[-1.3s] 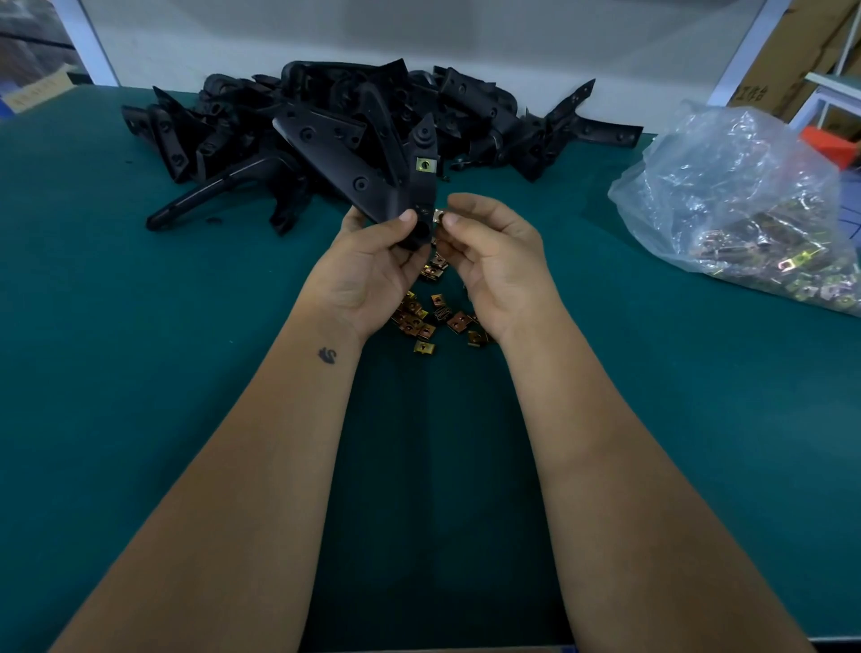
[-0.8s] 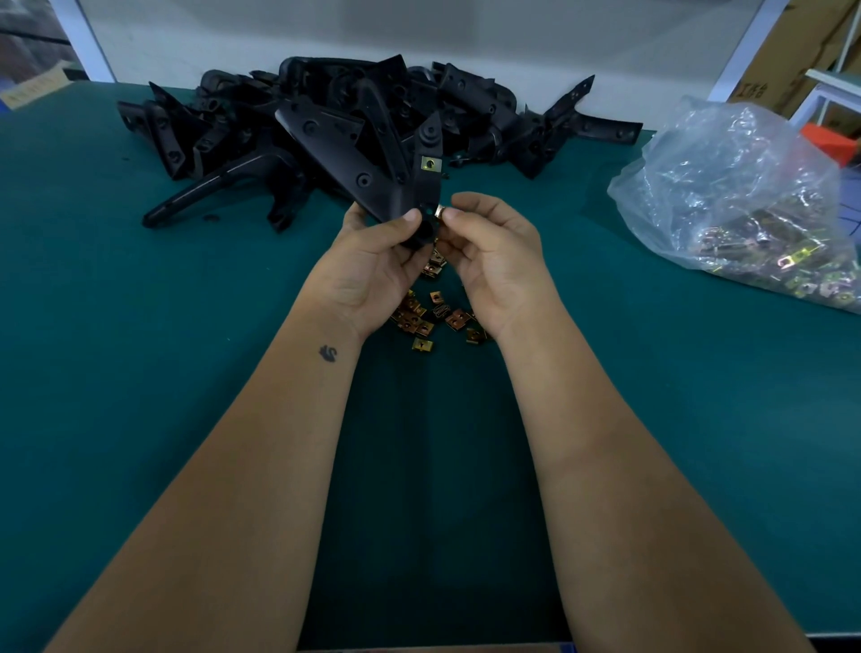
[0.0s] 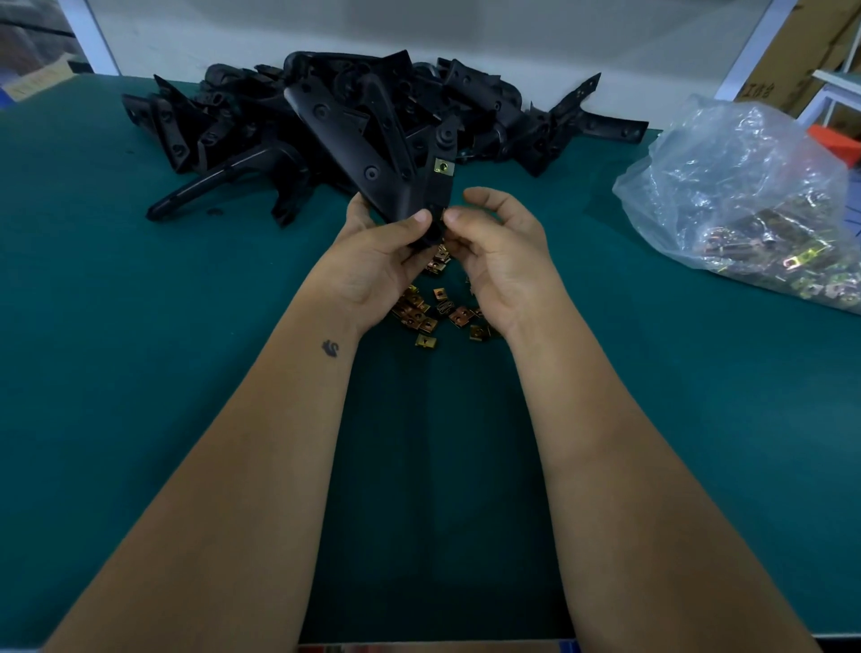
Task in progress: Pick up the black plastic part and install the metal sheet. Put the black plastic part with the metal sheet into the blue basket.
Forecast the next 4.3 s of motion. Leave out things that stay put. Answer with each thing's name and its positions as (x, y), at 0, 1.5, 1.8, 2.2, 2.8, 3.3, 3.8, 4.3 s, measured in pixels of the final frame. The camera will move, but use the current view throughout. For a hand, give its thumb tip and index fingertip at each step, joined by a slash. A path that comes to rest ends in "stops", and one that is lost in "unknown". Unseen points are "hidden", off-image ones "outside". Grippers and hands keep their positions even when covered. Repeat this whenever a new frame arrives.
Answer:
black plastic part: (382, 179) (370, 178) (383, 184) (672, 257) outside outside hidden hidden
small metal clip: (444, 215) (430, 185) (461, 200) (804, 269) outside hidden hidden hidden
left hand: (431, 216)/(410, 177) (401, 202)/(407, 187) (396, 188)/(395, 183) (647, 215)/(661, 199) outside outside outside (451, 240)/(483, 243)
right hand: (443, 220)/(460, 198) (433, 198)/(433, 204) (438, 229)/(447, 203) (686, 283)/(694, 273) outside outside outside (557, 257)/(567, 223)

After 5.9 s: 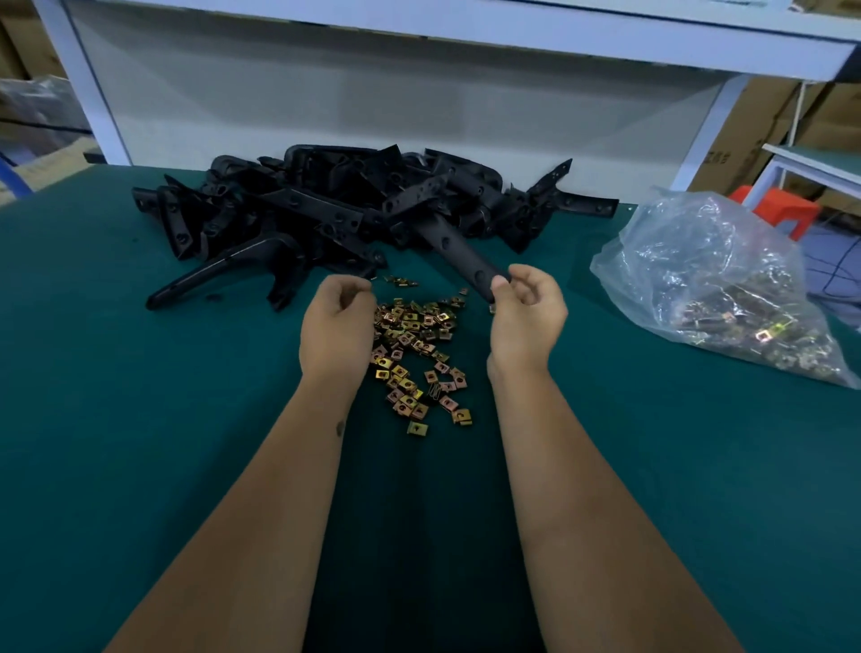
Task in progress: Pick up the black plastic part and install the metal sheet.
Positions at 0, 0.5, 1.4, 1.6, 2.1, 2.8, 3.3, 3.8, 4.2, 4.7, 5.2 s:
black plastic part: (439, 234) (331, 271) (371, 300) (377, 304) (388, 304) (406, 318) (410, 318) (388, 311) (381, 307) (390, 312) (394, 312)
left hand: (364, 294)/(375, 284) (320, 275)/(295, 242) (358, 315)/(351, 269) (360, 313)/(359, 264) (390, 312)/(396, 271) (424, 319)/(425, 295) (428, 318)/(425, 295) (373, 293)/(364, 263) (387, 305)/(372, 286) (367, 285)/(353, 287) (366, 279)/(356, 282)
right hand: (499, 281)/(508, 267) (424, 314)/(423, 298) (435, 327)/(425, 320) (452, 314)/(443, 306) (446, 313)/(432, 301) (430, 307)/(429, 310) (440, 297)/(434, 305) (476, 324)/(456, 309) (446, 323)/(456, 318) (433, 303)/(437, 303) (425, 308)/(419, 299)

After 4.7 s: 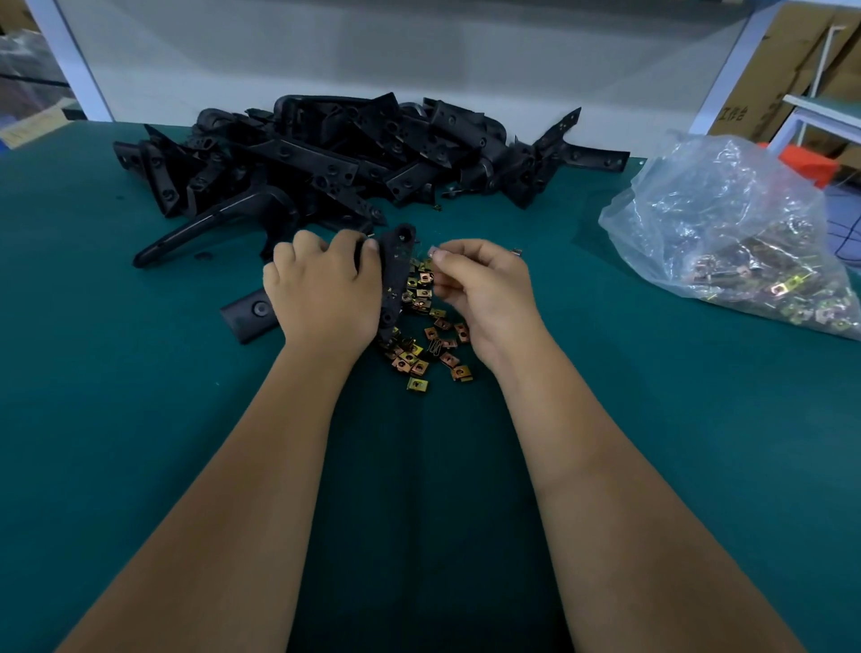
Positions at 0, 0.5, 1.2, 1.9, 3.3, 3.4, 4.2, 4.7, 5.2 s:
black plastic part: (387, 267) (391, 266) (400, 264) (404, 265) (360, 233) (357, 229) (374, 236) (372, 228) (378, 225)
small metal clip: (430, 256) (418, 258) (420, 260) hidden (396, 204) (389, 197) (408, 213) (409, 203) (418, 203)
small metal clip: hidden hidden hidden hidden hidden (414, 288) (443, 247) (436, 242) (431, 250)
left hand: (362, 238)/(349, 241) (362, 231)/(352, 236) (367, 240)/(358, 240) (374, 245)/(365, 248) (335, 240)/(324, 241) (332, 237)/(321, 239) (349, 245)/(329, 238) (352, 237)/(336, 230) (359, 235)/(346, 229)
right hand: (432, 256)/(437, 255) (424, 261)/(418, 251) (416, 264)/(430, 239) (406, 264)/(420, 239) (403, 309)/(403, 305) (413, 293)/(414, 286) (451, 257)/(439, 239) (433, 254)/(437, 238) (429, 257)/(432, 248)

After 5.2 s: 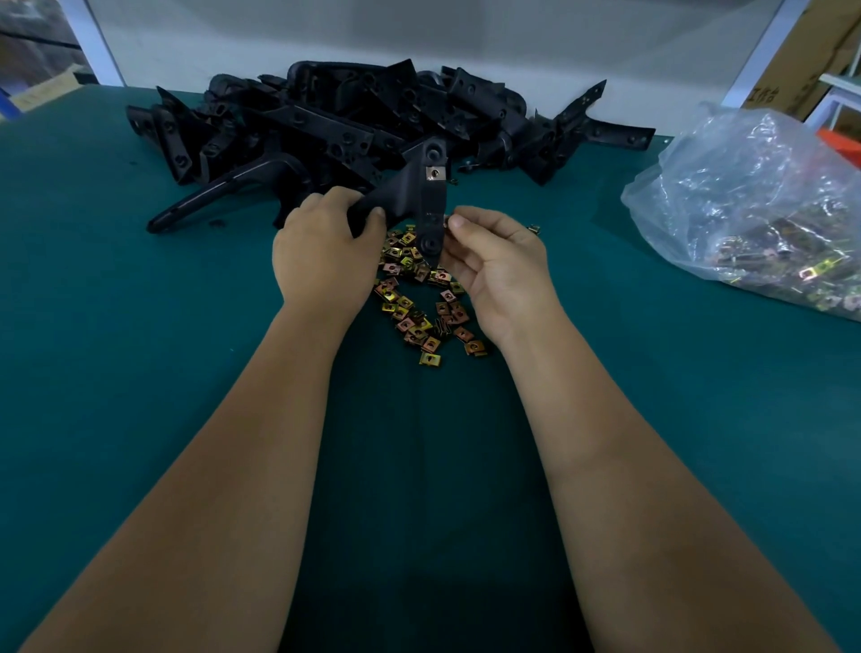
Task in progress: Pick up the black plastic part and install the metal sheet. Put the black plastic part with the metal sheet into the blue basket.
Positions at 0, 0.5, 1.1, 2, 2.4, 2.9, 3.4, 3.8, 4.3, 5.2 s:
black plastic part: (394, 195) (394, 193) (394, 177) (412, 178) (385, 166) (495, 149) outside outside outside hidden
small metal clip: (436, 172) (435, 173) (441, 168) (460, 173) (427, 139) (529, 67) outside outside outside hidden
small metal clip: (448, 221) (451, 221) (447, 216) (459, 219) (438, 192) (573, 106) outside outside outside hidden
left hand: (374, 204)/(361, 198) (376, 204)/(360, 198) (373, 195)/(356, 190) (391, 196)/(369, 185) (362, 186)/(358, 186) (501, 188)/(499, 199) (819, 267)/(764, 212) outside outside outside
right hand: (446, 229)/(450, 219) (453, 225)/(456, 218) (448, 217)/(445, 222) (428, 218)/(455, 226) (424, 230)/(436, 206) (510, 223)/(500, 216) outside outside outside outside

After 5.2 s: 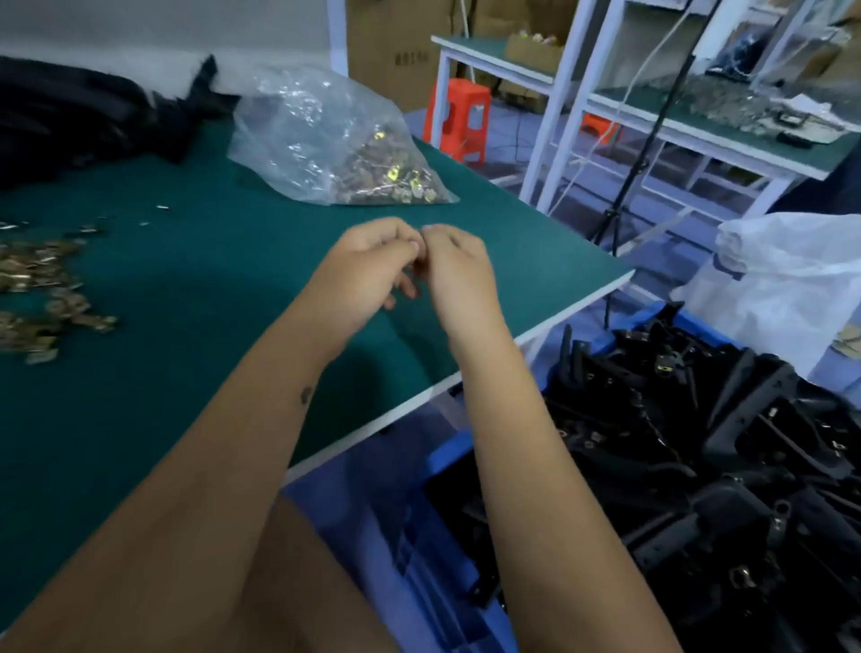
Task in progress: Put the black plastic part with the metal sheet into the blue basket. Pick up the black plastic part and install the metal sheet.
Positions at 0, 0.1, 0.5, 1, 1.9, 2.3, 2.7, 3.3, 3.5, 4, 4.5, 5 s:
left hand: (409, 248)/(424, 261) (317, 244)/(327, 257) outside outside outside outside outside outside outside outside outside outside
right hand: (425, 243)/(423, 267) (336, 238)/(331, 265) (132, 253)/(123, 262) (121, 223)/(115, 229) (40, 236)/(18, 168) outside (17, 185)/(25, 196) (37, 215)/(10, 200) (46, 258)/(22, 242) (39, 230)/(44, 227) outside/(4, 269) (13, 212)/outside

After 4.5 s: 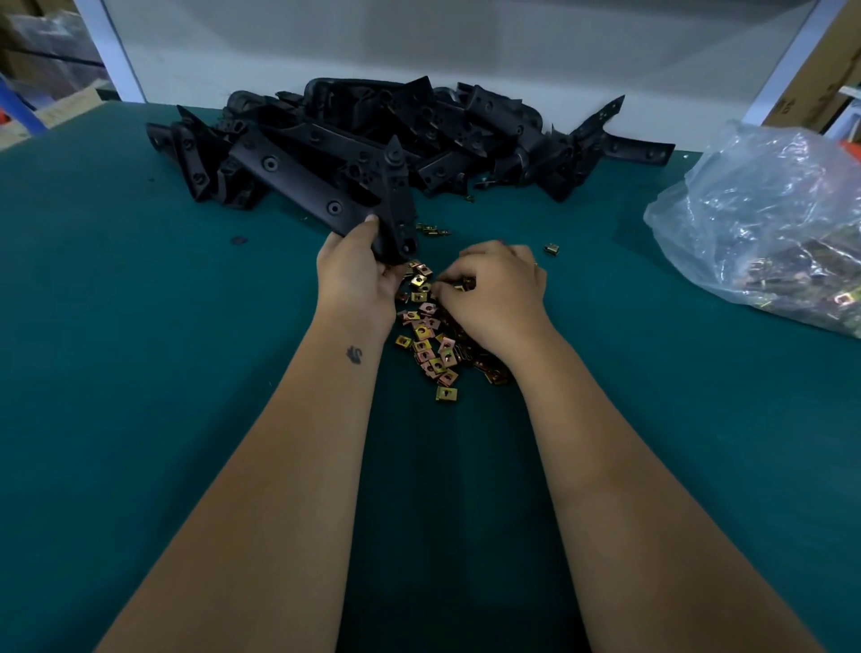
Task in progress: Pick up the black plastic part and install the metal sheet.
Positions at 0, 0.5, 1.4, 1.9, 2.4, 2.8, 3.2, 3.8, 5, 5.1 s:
black plastic part: (344, 210) (371, 201) (414, 210) (416, 212) (420, 211) (424, 206) (428, 209) (344, 197) (378, 202) (379, 201)
small metal clip: hidden hidden (486, 217) (482, 222) hidden hidden hidden (401, 181) (437, 200) (441, 197)
left hand: (377, 222)/(379, 213) (403, 216)/(405, 212) (453, 224)/(449, 214) (455, 229)/(451, 216) (467, 232)/(449, 219) (469, 232)/(453, 210) (474, 238)/(457, 215) (392, 198)/(380, 199) (422, 213)/(409, 207) (425, 216)/(411, 209)
right hand: (430, 276)/(432, 277) (473, 238)/(464, 218) (479, 228)/(487, 209) (475, 234)/(486, 206) (482, 226)/(497, 195) (483, 222)/(499, 191) (478, 226)/(492, 196) (470, 277)/(444, 270) (458, 283)/(456, 278) (460, 268)/(457, 260)

